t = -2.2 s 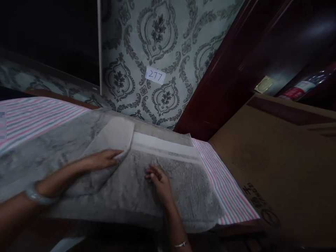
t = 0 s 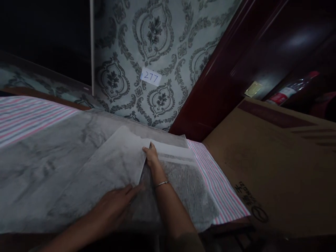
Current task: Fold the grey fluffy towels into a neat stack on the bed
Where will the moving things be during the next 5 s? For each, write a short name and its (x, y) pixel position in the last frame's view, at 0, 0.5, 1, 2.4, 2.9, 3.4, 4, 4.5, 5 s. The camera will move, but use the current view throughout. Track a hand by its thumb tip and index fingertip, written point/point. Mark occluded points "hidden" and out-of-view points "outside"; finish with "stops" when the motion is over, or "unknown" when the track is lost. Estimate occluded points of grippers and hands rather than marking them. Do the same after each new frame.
grey fluffy towel: (139, 178) (147, 180) (150, 179) (148, 178) (146, 176) (144, 176) (143, 176) (145, 175) (145, 178)
left hand: (122, 205)/(142, 187) (145, 203)/(163, 187) (146, 202)/(156, 198) (129, 139)/(119, 143) unknown
right hand: (143, 149)/(146, 142) (155, 148)/(160, 141) (157, 150)/(156, 141) (156, 151)/(157, 142) (151, 150)/(154, 142) (148, 154)/(151, 142) (146, 163)/(149, 149) (144, 172)/(148, 157) (141, 182)/(148, 161)

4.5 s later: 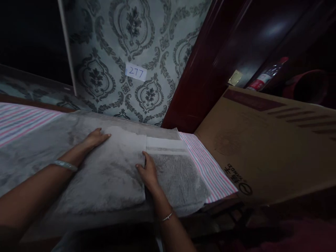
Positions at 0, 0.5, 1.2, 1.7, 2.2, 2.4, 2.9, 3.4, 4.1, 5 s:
grey fluffy towel: (139, 169) (139, 172) (139, 168) (140, 167) (131, 167) (129, 167) (124, 168) (124, 169) (123, 169) (122, 167)
left hand: (110, 134)/(101, 129) (122, 141)/(119, 130) (136, 180)/(144, 162) (141, 192)/(148, 169) (121, 140)/(125, 141) (125, 148)/(127, 140) (109, 141)/(109, 136) (115, 141)/(110, 143) (113, 139)/(111, 132) (138, 163)/(138, 150)
right hand: (138, 166)/(141, 152) (136, 176)/(140, 156) (208, 196)/(211, 192) (203, 175)/(204, 176) (96, 217)/(97, 203) (110, 210)/(104, 199) (89, 207)/(87, 202) (90, 209)/(85, 201) (82, 208)/(78, 203) (142, 163)/(142, 151)

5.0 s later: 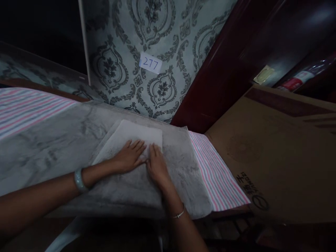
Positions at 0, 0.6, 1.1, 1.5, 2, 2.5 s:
left hand: (145, 158)/(146, 145) (129, 144)/(129, 132) (146, 137)/(145, 132) (141, 137)/(141, 130) (134, 131)/(132, 125) (127, 132)/(124, 125)
right hand: (149, 159)/(149, 147) (122, 183)/(124, 161) (112, 176)/(106, 173) (124, 162)/(121, 156) (140, 139)/(142, 132) (142, 151)/(145, 141)

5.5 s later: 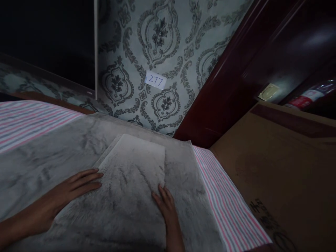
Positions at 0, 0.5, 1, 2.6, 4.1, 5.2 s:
right hand: (158, 204)/(150, 195) (160, 205)/(151, 194) (169, 203)/(163, 189) (149, 142)/(144, 139) (141, 154)/(143, 147) (142, 154)/(143, 148)

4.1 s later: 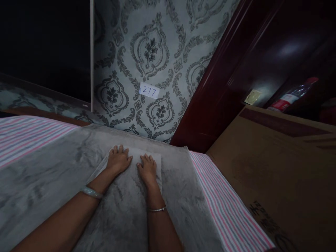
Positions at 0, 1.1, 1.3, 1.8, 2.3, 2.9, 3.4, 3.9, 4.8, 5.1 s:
grey fluffy towel: (126, 196) (126, 196) (126, 196) (126, 196) (126, 196) (126, 196) (130, 195) (133, 195) (143, 201) (147, 203)
left hand: (131, 156)/(127, 150) (129, 155)/(126, 151) (129, 155)/(125, 151) (129, 155)/(125, 151) (132, 156)/(128, 150) (106, 178)/(104, 162) unknown
right hand: (138, 164)/(140, 156) (139, 164)/(140, 157) (139, 164)/(141, 157) (139, 163)/(140, 156) (118, 231)/(121, 200) (135, 249)/(130, 227) (133, 188)/(133, 174) (131, 167)/(131, 158) unknown

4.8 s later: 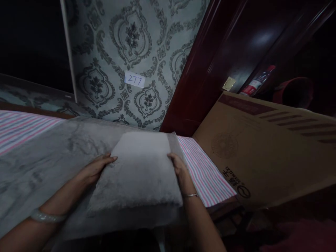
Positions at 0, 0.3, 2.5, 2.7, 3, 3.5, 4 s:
grey fluffy towel: (137, 176) (140, 177) (103, 163) (106, 149) (121, 124) (115, 167) (120, 168)

